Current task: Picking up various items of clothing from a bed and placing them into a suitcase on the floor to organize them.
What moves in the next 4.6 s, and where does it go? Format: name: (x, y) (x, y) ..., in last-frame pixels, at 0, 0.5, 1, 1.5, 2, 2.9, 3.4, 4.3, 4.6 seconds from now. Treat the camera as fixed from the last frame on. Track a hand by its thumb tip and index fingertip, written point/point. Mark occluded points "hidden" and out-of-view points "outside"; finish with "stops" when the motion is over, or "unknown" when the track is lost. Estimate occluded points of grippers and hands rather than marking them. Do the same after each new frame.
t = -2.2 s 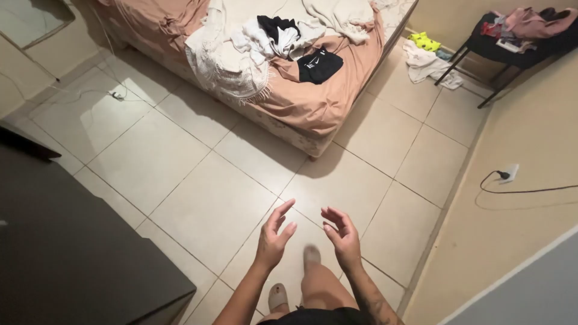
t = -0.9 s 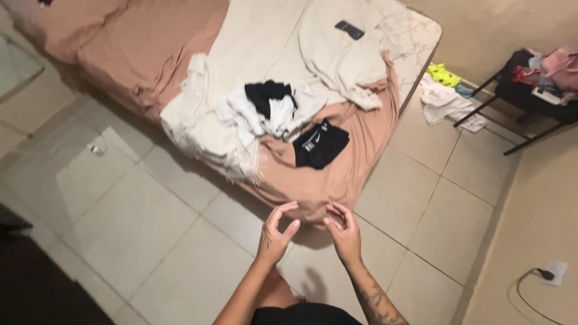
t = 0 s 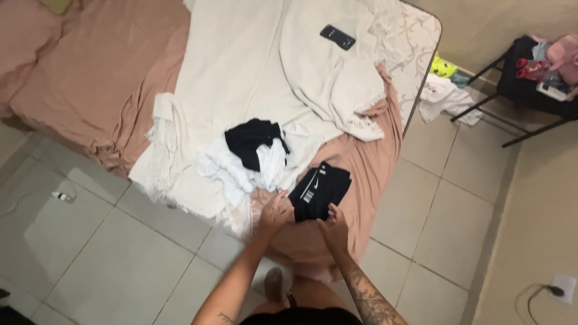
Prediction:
black Nike shorts: (320, 191) (320, 191) (316, 198) (339, 186) (349, 233) (397, 290) outside outside outside
cream striped garment: (301, 152) (297, 155) (309, 150) (332, 155) (345, 197) (367, 241) (455, 276) outside outside
left hand: (296, 209)/(290, 190) (288, 200)/(282, 186) (296, 186)/(297, 181) (314, 171)/(315, 167) (339, 226)/(342, 219) (387, 288)/(394, 281) outside/(497, 319) outside outside
right hand: (317, 219)/(332, 202) (305, 215)/(321, 195) (314, 218)/(314, 214) (353, 184)/(359, 174) (364, 224)/(363, 215) (394, 266)/(405, 264) (493, 303)/(509, 301) outside outside

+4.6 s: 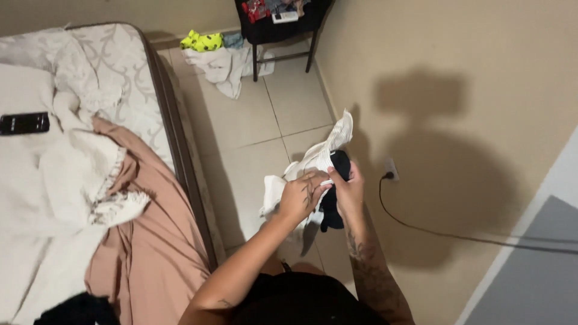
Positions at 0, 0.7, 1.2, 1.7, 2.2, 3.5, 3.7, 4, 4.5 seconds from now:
black Nike shorts: (336, 188) (335, 90) (332, 31) outside outside outside stops
cream striped garment: (307, 167) (307, 86) (304, 26) outside outside outside stops
left hand: (332, 179)/(326, 187) (328, 82)/(313, 41) outside outside outside outside outside outside outside
right hand: (328, 167)/(335, 163) (325, 45)/(332, 39) outside outside outside outside outside outside outside

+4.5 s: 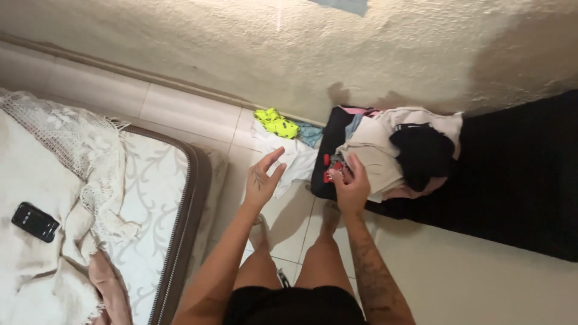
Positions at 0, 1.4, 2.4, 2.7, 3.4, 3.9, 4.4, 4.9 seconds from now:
white towel: (287, 158) (289, 156) (267, 156) (255, 163) (223, 146) (253, 143) (329, 123) (498, 119)
left hand: (284, 164)/(282, 149) (285, 182)/(286, 174) (272, 184)/(257, 156) (264, 177)/(254, 164) (229, 139)/(229, 139) (240, 166)/(226, 130) (292, 164)/(285, 151) (425, 110)/(423, 104)
right hand: (331, 171)/(353, 155) (290, 178)/(291, 171) (281, 173)/(279, 170) (264, 168)/(264, 163) (202, 189)/(244, 104) (265, 152)/(286, 137) (345, 140)/(367, 126) (518, 158)/(543, 152)

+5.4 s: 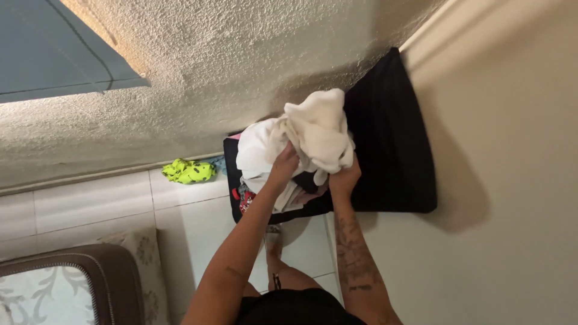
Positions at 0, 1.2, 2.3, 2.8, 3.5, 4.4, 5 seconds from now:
white towel: (298, 140) (309, 155) stops
neon yellow printed garment: (189, 171) (189, 171) (189, 171) (189, 171) (189, 171) (189, 193) (185, 188)
left hand: (300, 154)/(295, 134) (295, 168)/(290, 153) (137, 196)/(132, 185) (130, 197)/(127, 188) (169, 189)/(164, 182) (192, 195)/(192, 192) (189, 195)/(186, 192)
right hand: (339, 148)/(355, 132) (303, 159)/(308, 144) (178, 189)/(188, 169) (183, 188)/(192, 175) (204, 172)/(217, 159) (204, 175)/(205, 173) (226, 182)/(227, 179)

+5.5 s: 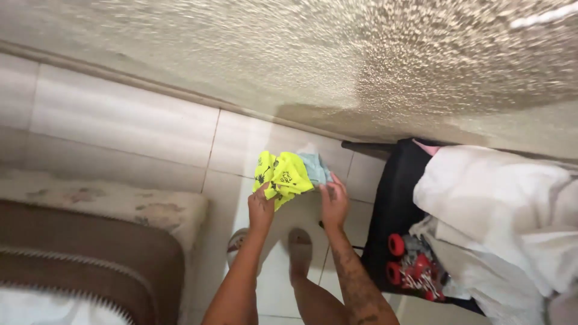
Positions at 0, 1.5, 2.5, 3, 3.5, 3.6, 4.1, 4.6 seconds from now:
neon yellow printed garment: (282, 177) (335, 315) outside outside outside outside outside outside
small light blue cloth: (315, 168) outside outside outside hidden hidden hidden hidden
left hand: (275, 188)/(276, 185) outside outside unknown
right hand: (321, 184)/(324, 184) outside outside outside outside outside outside outside

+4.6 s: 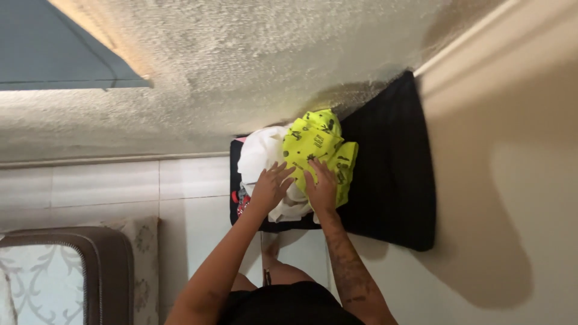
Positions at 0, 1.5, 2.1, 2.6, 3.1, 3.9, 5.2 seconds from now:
left hand: (294, 179)/(296, 168) outside outside outside outside outside outside
right hand: (304, 170)/(309, 160) outside outside outside outside outside outside

